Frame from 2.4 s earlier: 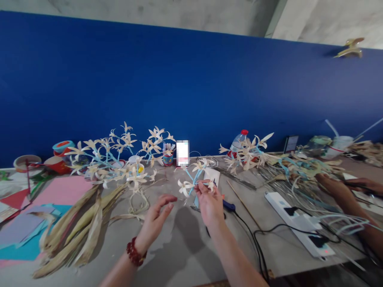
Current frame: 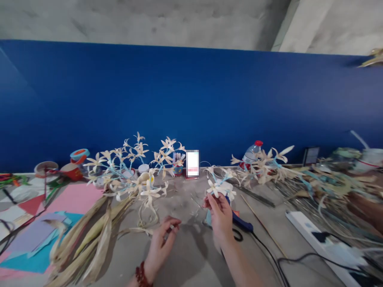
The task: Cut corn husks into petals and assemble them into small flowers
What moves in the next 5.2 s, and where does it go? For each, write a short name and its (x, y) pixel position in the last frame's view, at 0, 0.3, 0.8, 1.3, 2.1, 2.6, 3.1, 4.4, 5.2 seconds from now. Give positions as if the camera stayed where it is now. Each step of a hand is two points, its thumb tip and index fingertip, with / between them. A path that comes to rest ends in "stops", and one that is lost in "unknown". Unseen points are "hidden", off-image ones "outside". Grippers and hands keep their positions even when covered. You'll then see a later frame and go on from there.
corn husk flower sprig with blue stem: (219, 188) (212, 185) (214, 186) (207, 188) (210, 186) (207, 187) (203, 188) (125, 241) (119, 251)
black-handled scissors: (236, 234) (236, 234) (236, 234) (236, 234) (236, 234) (236, 234) (236, 234) (236, 234) (227, 242)
left hand: (177, 227)/(183, 224) (183, 231)/(186, 233) (190, 240)/(192, 243) (193, 238)/(192, 240) (187, 235)/(187, 239) (186, 233)/(189, 233) (195, 232)/(198, 230) (179, 245)/(181, 247) (171, 237)/(170, 238)
right hand: (210, 196)/(211, 196) (204, 199)/(204, 202) (206, 205)/(205, 203) (202, 207)/(203, 208) (202, 208)/(201, 208) (201, 209)/(201, 209) (200, 216)/(199, 214) (195, 244)/(189, 245) (235, 235)/(233, 228)

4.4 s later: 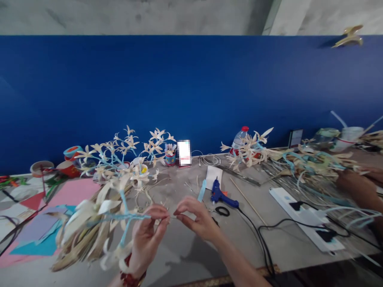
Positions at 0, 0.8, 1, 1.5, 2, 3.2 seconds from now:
corn husk flower sprig with blue stem: (117, 217) (114, 228) (114, 228) (116, 220) (116, 226) (84, 222)
black-handled scissors: (218, 211) (213, 216) (213, 216) (214, 217) (202, 229) (197, 208)
left hand: (166, 218)/(167, 219) (161, 215)/(160, 215) (162, 213)/(161, 215) (159, 210)/(160, 212) (160, 209)/(160, 212) (139, 219)/(141, 215)
right hand: (179, 215)/(175, 217) (220, 210)/(219, 205) (222, 223)/(220, 214) (225, 224)/(223, 221) (200, 236)/(206, 238) (204, 216)/(201, 212)

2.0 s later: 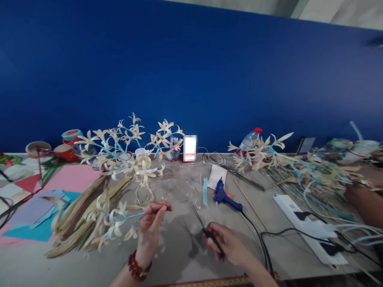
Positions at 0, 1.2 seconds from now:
corn husk flower sprig with blue stem: (117, 221) (83, 217)
black-handled scissors: (207, 232) (201, 208)
left hand: (164, 207)/(164, 210) (143, 217)/(145, 213)
right hand: (204, 238)/(209, 240) (206, 216)/(204, 212)

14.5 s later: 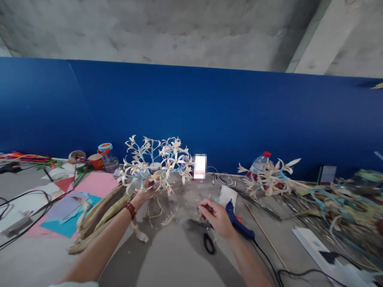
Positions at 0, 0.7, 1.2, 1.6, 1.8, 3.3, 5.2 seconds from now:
right hand: (200, 207)/(199, 209) (167, 254)/(164, 228) (168, 272)/(162, 236) (191, 216)/(177, 224) (191, 225)/(185, 224) (214, 237)/(211, 225) (209, 189)/(209, 184)

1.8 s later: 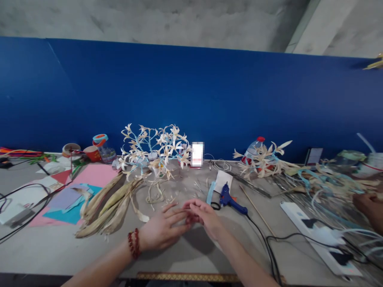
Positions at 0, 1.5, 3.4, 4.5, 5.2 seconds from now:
thin corn husk strip: hidden hidden hidden (183, 224) (178, 179)
left hand: (178, 235)/(192, 228) (173, 218)/(178, 209) (179, 216)/(183, 218) (184, 222)/(181, 229) (158, 199)/(159, 211)
right hand: (191, 205)/(186, 205) (212, 215)/(209, 205) (207, 175)/(206, 170) (185, 206)/(181, 200) (188, 188)/(186, 187)

